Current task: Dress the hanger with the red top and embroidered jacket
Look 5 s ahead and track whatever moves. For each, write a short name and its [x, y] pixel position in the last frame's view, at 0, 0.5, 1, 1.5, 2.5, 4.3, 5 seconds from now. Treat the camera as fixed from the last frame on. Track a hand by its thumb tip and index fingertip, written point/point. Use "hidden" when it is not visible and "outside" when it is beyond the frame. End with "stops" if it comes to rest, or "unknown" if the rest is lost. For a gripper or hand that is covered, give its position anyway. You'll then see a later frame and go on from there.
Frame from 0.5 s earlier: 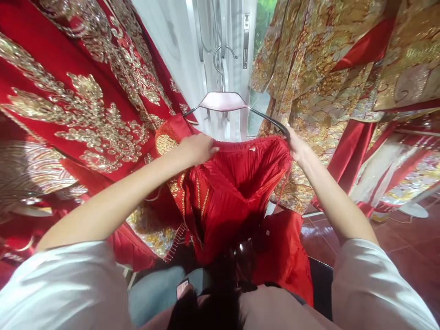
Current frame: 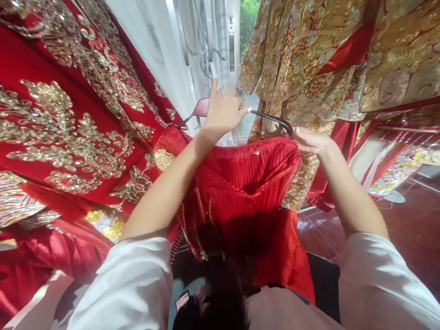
red pleated top with gold trim: [234, 188] [230, 178] [219, 178] [225, 185] [220, 181] [239, 178] [219, 184]
maroon hanger with metal hook: [213, 107] [209, 108] [215, 105] [215, 105] [213, 106] [227, 104] [214, 104]
left hand: [250, 109]/[247, 111] [245, 107]/[238, 108] [167, 142]/[161, 124] [174, 140]/[171, 125] [176, 124]/[167, 128] [244, 106]/[241, 111] [177, 127]/[172, 120]
right hand: [284, 133]/[282, 136] [275, 92]/[268, 85] [282, 136]/[281, 119] [265, 176]/[258, 173] [255, 121]/[269, 128] [319, 54]/[305, 67] [268, 122]/[267, 112]

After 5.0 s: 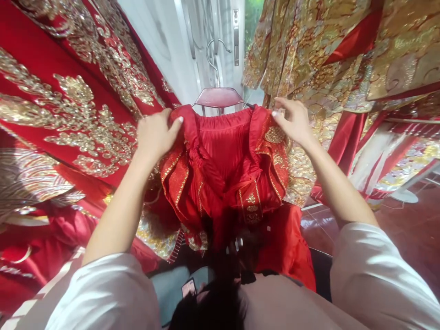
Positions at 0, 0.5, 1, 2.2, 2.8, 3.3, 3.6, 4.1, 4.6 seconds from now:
red pleated top with gold trim: [223, 174] [226, 172] [226, 172] [229, 164] [233, 171] [233, 163] [230, 166] [232, 169] [229, 165]
right hand: [271, 113]/[270, 105] [262, 99]/[266, 114] [256, 106]/[251, 111] [231, 201]/[230, 206] [231, 219]/[236, 225] [234, 182]/[233, 186] [229, 190]/[228, 195] [231, 182]/[230, 184] [226, 181]/[226, 184]

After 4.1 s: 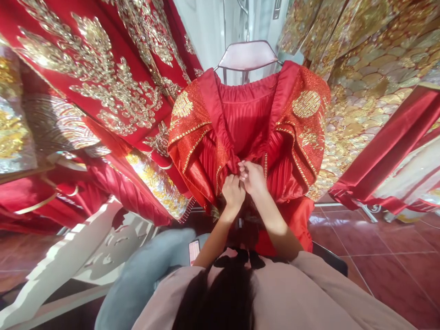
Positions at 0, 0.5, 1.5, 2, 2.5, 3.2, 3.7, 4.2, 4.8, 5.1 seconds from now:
red pleated top with gold trim: [246, 147] [244, 142] [237, 141] [244, 149] [246, 148] [246, 158] [237, 151] [237, 149] [242, 153] [246, 155]
left hand: [239, 178]/[241, 181] [236, 179]/[238, 185] [241, 162]/[249, 158] [241, 166]/[240, 171] [246, 170]/[245, 179] [184, 87]/[174, 101] [180, 93]/[185, 94] [240, 75]/[230, 98] [238, 106]/[231, 110] [213, 98]/[209, 103]
right hand: [242, 160]/[241, 161] [237, 157]/[236, 161] [237, 189]/[236, 194] [249, 170]/[247, 171] [249, 164]/[247, 153] [360, 76]/[337, 89] [277, 84]/[276, 82] [242, 97]/[247, 105] [247, 100]/[251, 105] [271, 100]/[273, 101]

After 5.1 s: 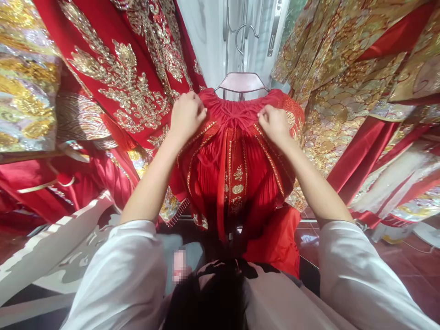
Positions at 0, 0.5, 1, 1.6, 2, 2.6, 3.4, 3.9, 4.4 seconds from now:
red pleated top with gold trim: [237, 160] [239, 163] [240, 161] [237, 158] [234, 157] [235, 158] [240, 156] [238, 152] [237, 150]
left hand: [212, 111]/[210, 114] [223, 110]/[221, 110] [212, 117]/[215, 117] [231, 119]/[233, 120] unknown
right hand: [260, 117]/[262, 118] [249, 101]/[256, 112] [256, 107]/[262, 117] [240, 125]/[244, 127] [242, 131]/[244, 135] [244, 128]/[248, 132] [302, 117]/[287, 120] [284, 101]/[282, 107] [288, 88]/[290, 107]

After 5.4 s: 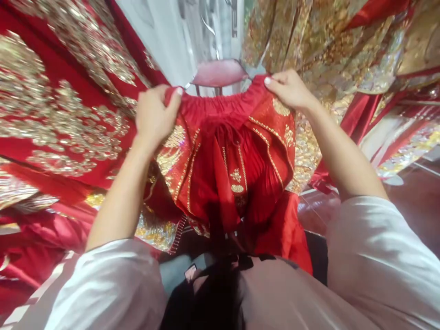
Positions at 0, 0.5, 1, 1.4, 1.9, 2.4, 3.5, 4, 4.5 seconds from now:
red pleated top with gold trim: [227, 156] [232, 148] [231, 155] stops
red embroidered jacket: [285, 234] [285, 234] [284, 236] [278, 238] [258, 246] [274, 247] [198, 253] [144, 292] [156, 213]
left hand: [178, 88]/[167, 107] [204, 169]/[176, 154] [271, 242]/[268, 241] [248, 234]/[254, 237] [214, 255]/[218, 260] [219, 238]/[217, 229] [114, 256]/[106, 228] unknown
right hand: [261, 78]/[280, 91] [284, 181]/[286, 182] [285, 210]/[285, 214] [288, 210]/[290, 209] [284, 206]/[284, 206] [268, 221]/[267, 224] [234, 206]/[233, 214] [112, 259]/[69, 270] [163, 112]/[171, 106]

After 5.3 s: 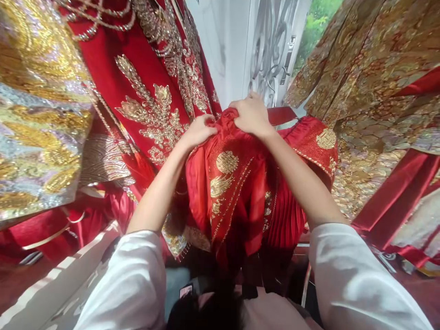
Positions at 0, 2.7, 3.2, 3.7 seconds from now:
red embroidered jacket: [217, 165] [211, 186] [200, 176] [212, 150]
left hand: [215, 133]/[218, 123] [239, 128]/[235, 139] [239, 103]/[244, 102] [323, 130]/[316, 117]
right hand: [232, 116]/[229, 112] [286, 121]/[283, 123] unknown

